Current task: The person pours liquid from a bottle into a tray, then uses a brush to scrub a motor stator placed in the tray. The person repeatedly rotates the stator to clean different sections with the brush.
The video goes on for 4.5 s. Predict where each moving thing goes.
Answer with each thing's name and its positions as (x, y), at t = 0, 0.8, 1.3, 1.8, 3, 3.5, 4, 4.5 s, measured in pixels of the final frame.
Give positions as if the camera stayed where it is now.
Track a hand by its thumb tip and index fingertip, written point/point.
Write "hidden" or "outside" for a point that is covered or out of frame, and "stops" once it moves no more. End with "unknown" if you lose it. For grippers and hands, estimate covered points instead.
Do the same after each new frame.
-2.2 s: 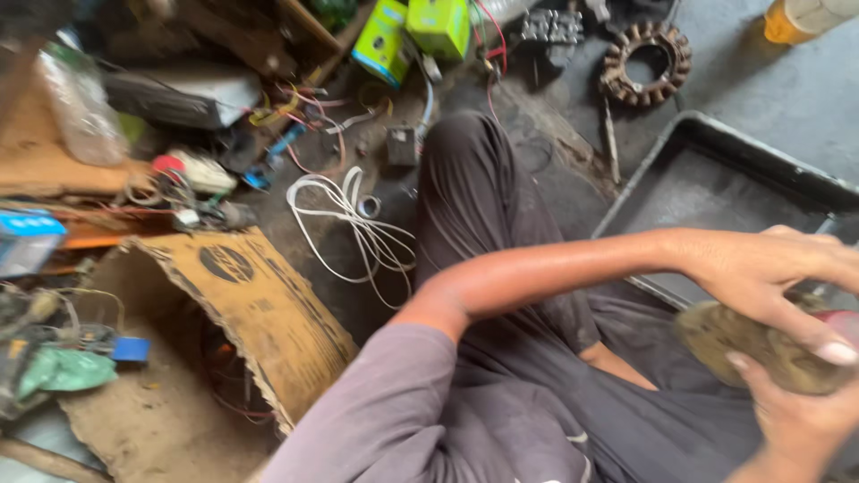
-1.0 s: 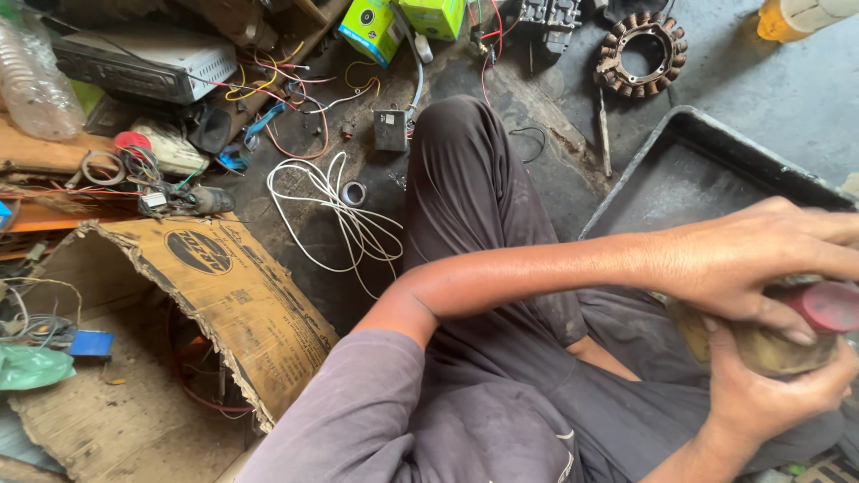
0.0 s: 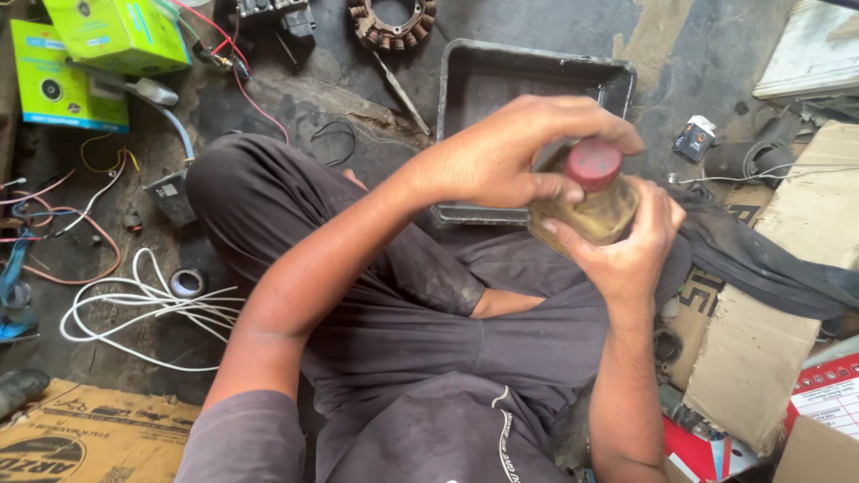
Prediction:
yellow plastic bottle: (584, 212) (563, 208) (565, 212) (580, 209) (615, 172) stops
red bottle cap: (593, 162) (548, 169) (544, 177) (446, 36) outside outside outside outside
left hand: (576, 206)/(626, 142) (552, 189)/(593, 167) (568, 219)/(574, 145) (453, 29)/(463, 31) outside outside outside outside
right hand: (545, 223)/(615, 186) (522, 230)/(585, 186) (519, 232)/(585, 192) (544, 238)/(612, 193) (610, 207)/(644, 163) (608, 211)/(644, 168) (609, 212)/(644, 171) (614, 210)/(650, 170)

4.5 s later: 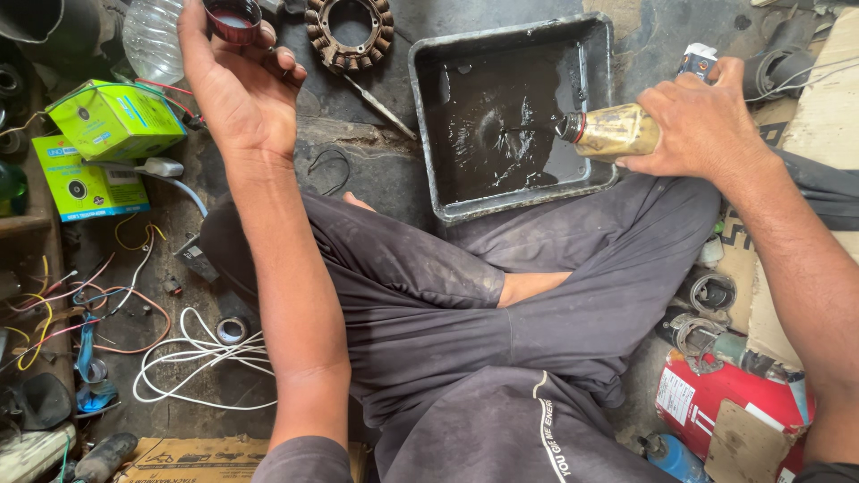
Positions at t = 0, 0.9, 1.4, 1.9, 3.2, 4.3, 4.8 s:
yellow plastic bottle: (615, 131) (612, 133) (618, 132) (618, 133) (557, 171) outside outside
red bottle cap: (232, 17) (222, 20) (220, 19) (220, 18) (525, 147) outside hidden
ring-shaped motor stator: (349, 26) (349, 26) (349, 26) (349, 26) (349, 26) (363, 30) (368, 16)
white toothbrush: (381, 107) (381, 107) (381, 107) (381, 107) (381, 107) (381, 107) (367, 97)
left hand: (182, 8)/(246, 26) (169, 8)/(238, 25) (169, 8)/(236, 23) (168, 10)/(231, 20) (534, 186)/(537, 133) (356, 38)/(319, 42) (355, 12)/(352, 4)
right hand: (627, 165)/(656, 114) (625, 167)/(655, 114) (629, 164)/(660, 113) (630, 166)/(659, 113) (535, 206)/(570, 148) outside (385, 121)/(385, 110)

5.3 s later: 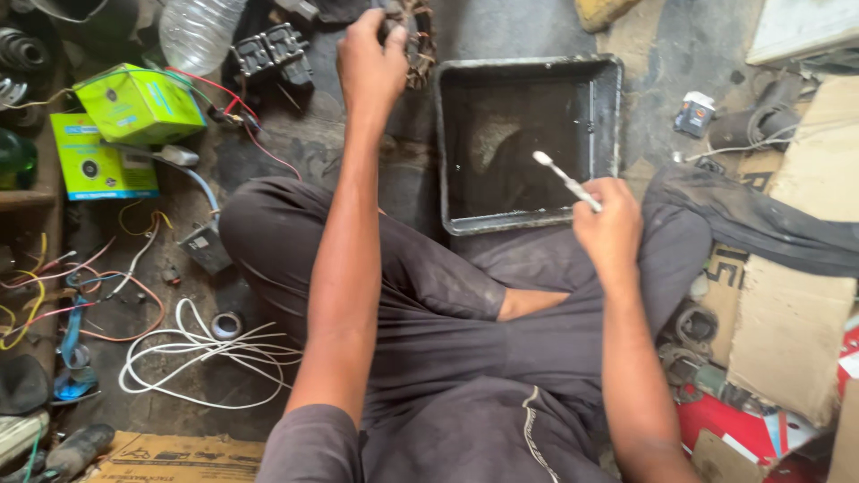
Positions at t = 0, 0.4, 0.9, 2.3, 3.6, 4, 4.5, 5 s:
ring-shaped motor stator: (411, 40) (430, 36) (492, 118) (499, 144) (510, 150) stops
white toothbrush: (568, 181) (559, 183) (553, 182) (519, 169) (555, 177) (593, 186) (534, 144) (535, 148)
left hand: (401, 24)/(387, 14) (421, 54)/(414, 24) (477, 104)/(473, 91) (473, 163)/(473, 124) (481, 166)/(480, 130) (473, 169)/(472, 129) (471, 169)/(477, 122) (475, 158)/(476, 123)
right hand: (586, 197)/(585, 184) (567, 192)/(568, 184) (555, 186)/(554, 181) (541, 182)/(536, 173) (571, 195)/(567, 182) (601, 201)/(599, 190) (544, 174)/(542, 158) (543, 185)/(542, 169)

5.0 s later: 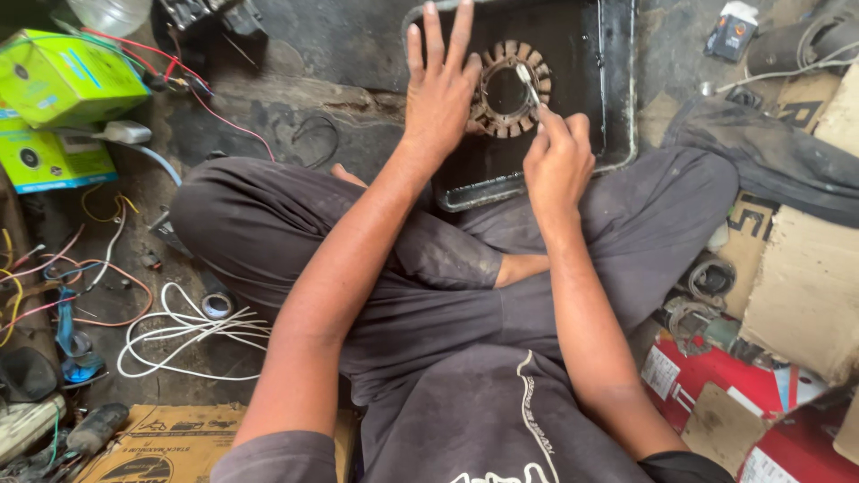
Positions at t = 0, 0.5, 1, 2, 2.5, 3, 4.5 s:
ring-shaped motor stator: (509, 90) (510, 88) (508, 82) (510, 98) (504, 88) (491, 74) (501, 101)
white toothbrush: (533, 93) (540, 112) (530, 84) (563, 106) (580, 122) (556, 125) (546, 118)
left hand: (469, 102)/(468, 60) (470, 74)/(461, 62) (464, 74)/(455, 60) (470, 75)/(481, 58) (465, 63)/(475, 23) (498, 115)/(497, 103) (524, 143)/(518, 125)
right hand: (545, 132)/(544, 113) (541, 133)/(542, 113) (539, 116)/(538, 98) (564, 121)/(561, 100) (586, 142)/(587, 122) (560, 146)/(559, 128) (542, 167)/(546, 144)

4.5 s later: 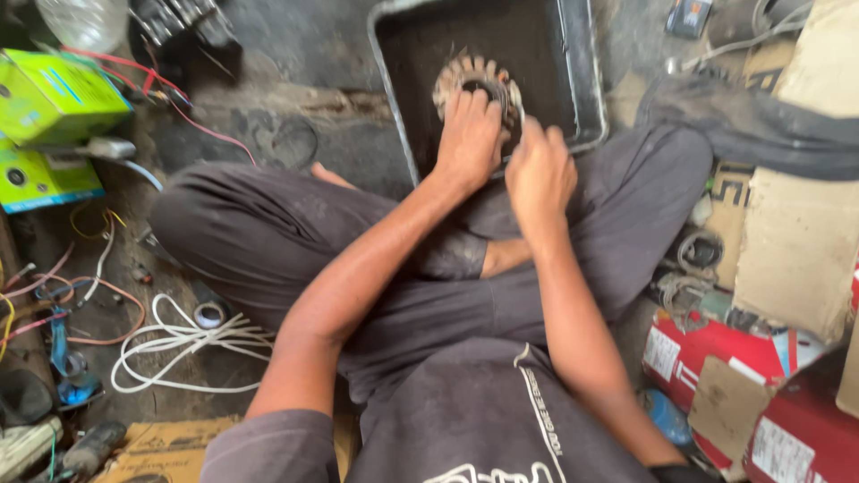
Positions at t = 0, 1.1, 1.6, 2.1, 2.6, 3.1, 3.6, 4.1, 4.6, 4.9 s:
ring-shaped motor stator: (476, 97) (472, 95) (467, 69) (467, 78) (465, 75) (462, 71) (467, 71) stops
white toothbrush: (519, 107) (528, 110) (518, 118) (507, 84) (506, 102) (503, 72) (520, 125) (510, 92) (514, 72) (515, 73)
left hand: (503, 136)/(495, 118) (488, 134)/(487, 116) (481, 126)/(474, 97) (489, 124)/(482, 105) (484, 123)/(478, 101) (479, 120)/(477, 101) (469, 122)/(464, 101) (499, 111)/(487, 96) stops
right hand: (521, 155)/(522, 132) (544, 131)/(541, 110) (536, 135)/(531, 118) (510, 125)/(512, 101) (508, 132)/(511, 103) (505, 114)/(508, 92) (530, 140)/(527, 124) (512, 120)/(514, 94) stops

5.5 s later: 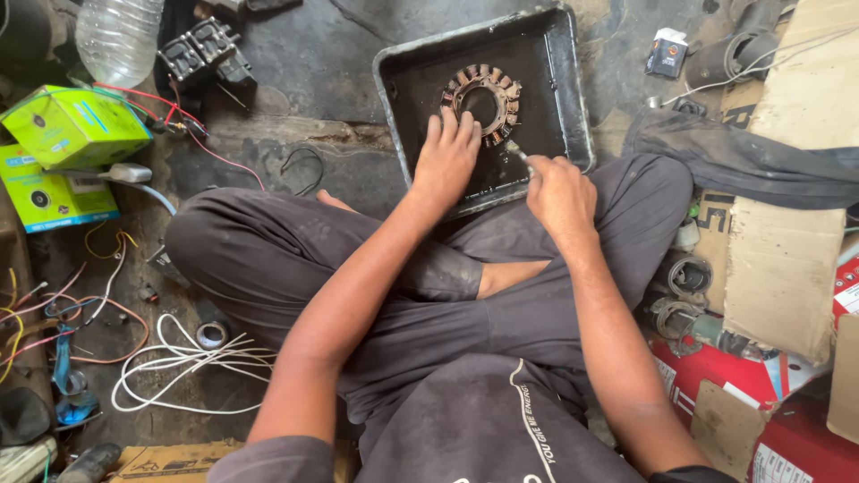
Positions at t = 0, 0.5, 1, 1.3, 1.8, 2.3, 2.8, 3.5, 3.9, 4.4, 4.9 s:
ring-shaped motor stator: (481, 105) (479, 105) (482, 103) (484, 111) (500, 106) (493, 107) (494, 105) (498, 103) (492, 102) (498, 108) (490, 106)
white toothbrush: (523, 158) (534, 165) (513, 164) (528, 168) (504, 127) (482, 139) (485, 140) (489, 146) (502, 129) (494, 140) (483, 157)
left hand: (468, 150)/(474, 122) (465, 180)/(465, 173) (471, 98)/(457, 73) (468, 102)/(461, 84) (490, 113)/(486, 89) (481, 118)/(475, 91) (481, 116)/(474, 89) (489, 118)/(479, 93) (484, 114)/(470, 92) (487, 120)/(477, 99) (481, 116)/(470, 95)
right hand: (532, 176)/(526, 162) (545, 178)/(540, 163) (521, 184)/(515, 170) (536, 186)/(532, 167) (514, 167)/(511, 140) (485, 175)/(485, 151) (486, 175)/(485, 156) (490, 172)/(488, 151) (515, 174)/(511, 148) (504, 170)/(502, 147) (495, 166)/(489, 145)

